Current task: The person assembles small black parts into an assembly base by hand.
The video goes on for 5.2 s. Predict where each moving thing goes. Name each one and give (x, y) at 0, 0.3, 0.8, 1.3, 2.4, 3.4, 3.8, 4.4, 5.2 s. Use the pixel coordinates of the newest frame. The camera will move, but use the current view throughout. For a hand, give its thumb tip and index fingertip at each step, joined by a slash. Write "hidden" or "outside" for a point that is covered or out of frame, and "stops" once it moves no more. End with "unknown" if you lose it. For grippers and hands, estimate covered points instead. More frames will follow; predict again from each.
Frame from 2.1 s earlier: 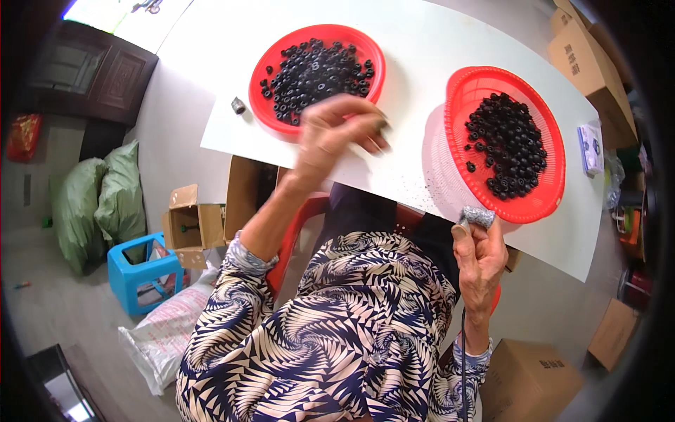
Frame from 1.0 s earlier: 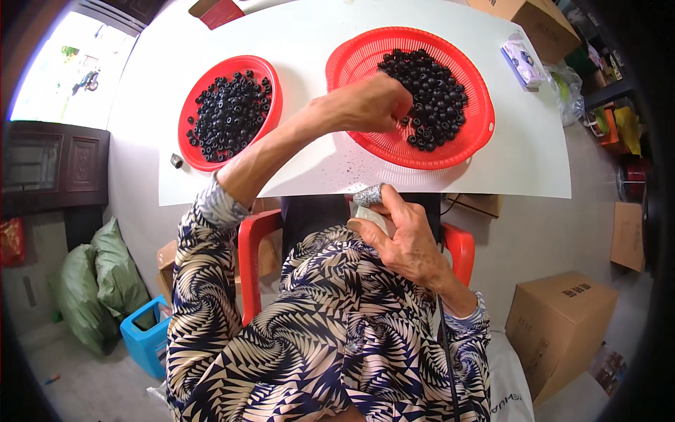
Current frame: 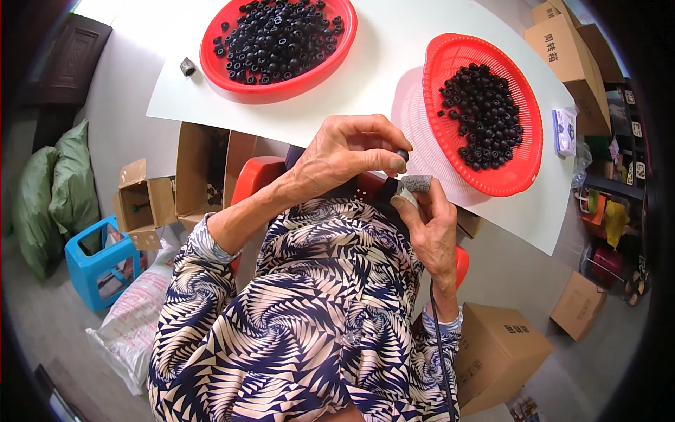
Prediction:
small metal trimming blade: (405, 194) (415, 194) (422, 197) (420, 193) (414, 192) (414, 185) (435, 186) (419, 193) (404, 209)
small black ring part: (402, 156) (401, 160) (402, 164) (407, 174) (403, 176) (403, 176) (404, 170) (398, 162) hidden
left hand: (397, 169)/(404, 155) (395, 172)/(402, 162) (394, 176)/(402, 160) (397, 180)/(408, 168) (392, 179)/(404, 165) (395, 181)/(403, 169) (397, 169)/(410, 163) (392, 161)/(397, 159) (457, 110)/(459, 107)
right hand: (395, 200)/(411, 192) (405, 198)/(420, 194) (413, 203)/(426, 190) (407, 199)/(426, 190) (400, 197)/(423, 187) (406, 190)/(421, 191) (430, 192)/(435, 185) (416, 200)/(422, 196) (388, 214)/(406, 200)

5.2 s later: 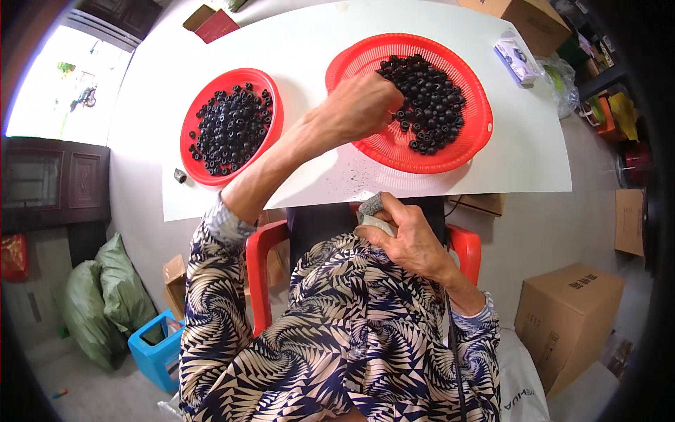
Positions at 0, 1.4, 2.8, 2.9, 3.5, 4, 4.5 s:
small metal trimming blade: (376, 224) (377, 217) (369, 205) stops
left hand: (389, 112)/(390, 108) (341, 186)/(353, 178) (346, 198)/(354, 181) (347, 197)/(354, 182) (348, 201)/(353, 186) stops
right hand: (360, 234)/(376, 215) (368, 227)/(378, 211) (357, 215)/(379, 199) (358, 215)/(380, 199) (357, 215)/(382, 201) (357, 216)/(375, 198) (358, 215)/(373, 199)

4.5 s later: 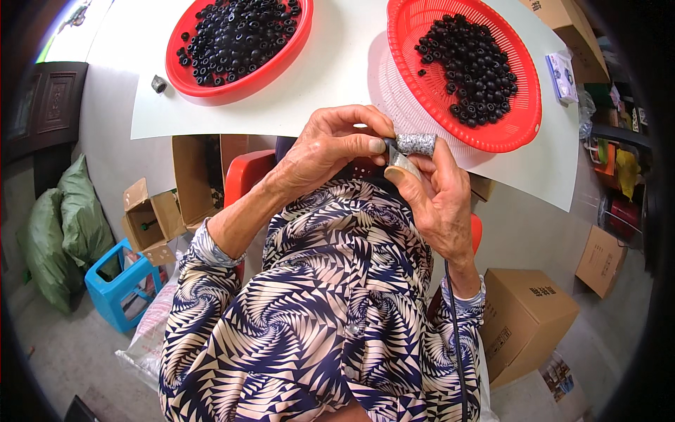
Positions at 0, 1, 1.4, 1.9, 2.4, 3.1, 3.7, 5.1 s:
small metal trimming blade: (401, 160) (401, 160) (399, 159) (406, 153) (422, 157) (411, 161) (409, 159) (407, 167)
left hand: (378, 148)/(388, 137) (377, 148)/(388, 135) (377, 148)/(387, 135) (380, 142)/(394, 119) (381, 139)/(395, 131) (384, 146)/(392, 139) (380, 142)/(389, 136) (384, 154)/(389, 145)
right hand: (390, 170)/(408, 155) (388, 170)/(409, 156) (389, 167)/(407, 154) (398, 161)/(409, 156) (417, 162)/(422, 152) (408, 167)/(410, 157) (403, 166)/(415, 160) (391, 175)/(419, 164)

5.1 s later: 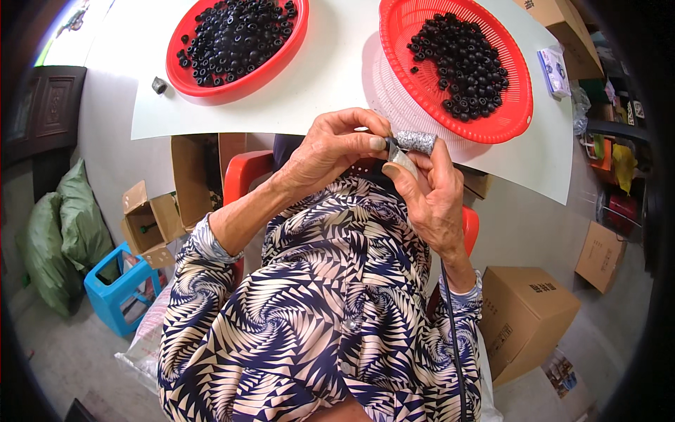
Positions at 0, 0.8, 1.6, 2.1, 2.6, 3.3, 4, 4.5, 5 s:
small metal trimming blade: (401, 159) (403, 158) (425, 154) (401, 177) (392, 173) (406, 147) (399, 130) (393, 129) (389, 135)
left hand: (378, 147)/(382, 138) (378, 147)/(383, 136) (226, 37)/(228, 26) (420, 69)/(423, 65) (431, 88)/(428, 82) (360, 113)/(373, 100) (361, 115)/(376, 100) (356, 109)/(376, 99) (364, 122)/(378, 107)
right hand: (385, 167)/(413, 157) (389, 166)/(414, 156) (417, 158)/(427, 147) (383, 184)/(406, 168) (371, 185)/(395, 167) (396, 150)/(412, 149) (387, 138)/(404, 123) (382, 138)/(402, 126) (378, 143)/(396, 127)

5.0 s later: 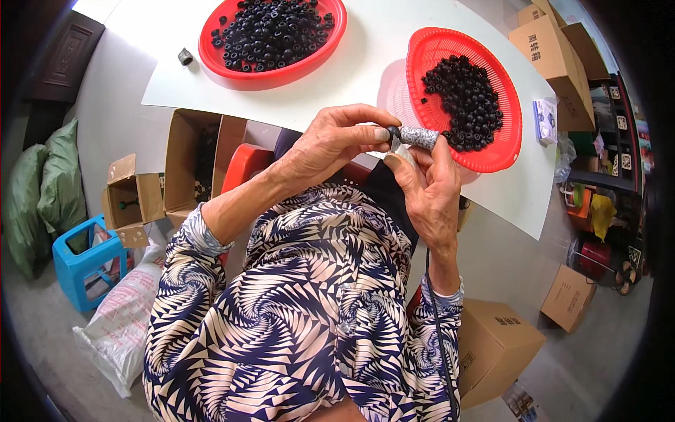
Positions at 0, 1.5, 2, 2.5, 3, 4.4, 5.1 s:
small metal trimming blade: (402, 152) (393, 145) (398, 143) (400, 146) (394, 152) (390, 158) (408, 147)
small black ring part: (392, 133) (383, 131) (385, 130) (383, 126) (373, 129) hidden hidden
left hand: (383, 136)/(396, 126) (376, 135)/(387, 122) (376, 132)/(391, 114) (374, 124)/(386, 120) (367, 126)/(376, 122) (430, 88)/(432, 80) (455, 80)/(454, 68)
right hand: (392, 157)/(407, 146) (384, 148)/(400, 142) (390, 146)/(401, 142) (394, 151)/(403, 148) (393, 156)/(404, 157) (375, 165)/(394, 151) (398, 155)/(409, 134)

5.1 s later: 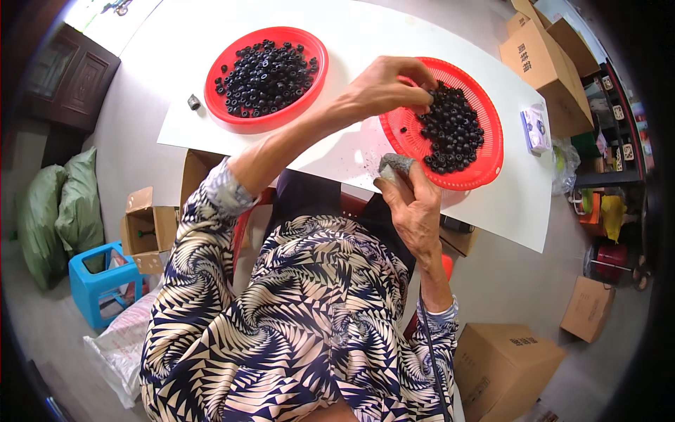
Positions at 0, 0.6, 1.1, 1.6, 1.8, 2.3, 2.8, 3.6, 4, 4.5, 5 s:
small metal trimming blade: (388, 175) (391, 157) (381, 166) (378, 169) (378, 169) (379, 169) (376, 169) (382, 162) (388, 174) (370, 183) (387, 183)
small black ring part: hidden (370, 140) (368, 148) (369, 150) (370, 151) (369, 153) (366, 155) (366, 149) (366, 157) (282, 84) (357, 155)
left hand: (427, 106)/(427, 95) (361, 142)/(374, 133) (360, 154)/(370, 143) (359, 159)/(371, 145) (359, 159)/(368, 145) (360, 162)/(369, 148) (358, 164)/(365, 150) (354, 147)/(365, 138) (359, 154)/(370, 153) (275, 85)/(278, 78) (351, 160)/(356, 150)
right hand: (379, 183)/(388, 163) (385, 160)/(393, 153) (373, 173)/(387, 161) (369, 176)/(386, 162) (369, 177)/(386, 162) (369, 176)/(385, 161) (367, 175)/(381, 159) (381, 169)/(381, 156) (387, 183)/(389, 171) (366, 189)/(377, 185) (379, 187)/(390, 178)

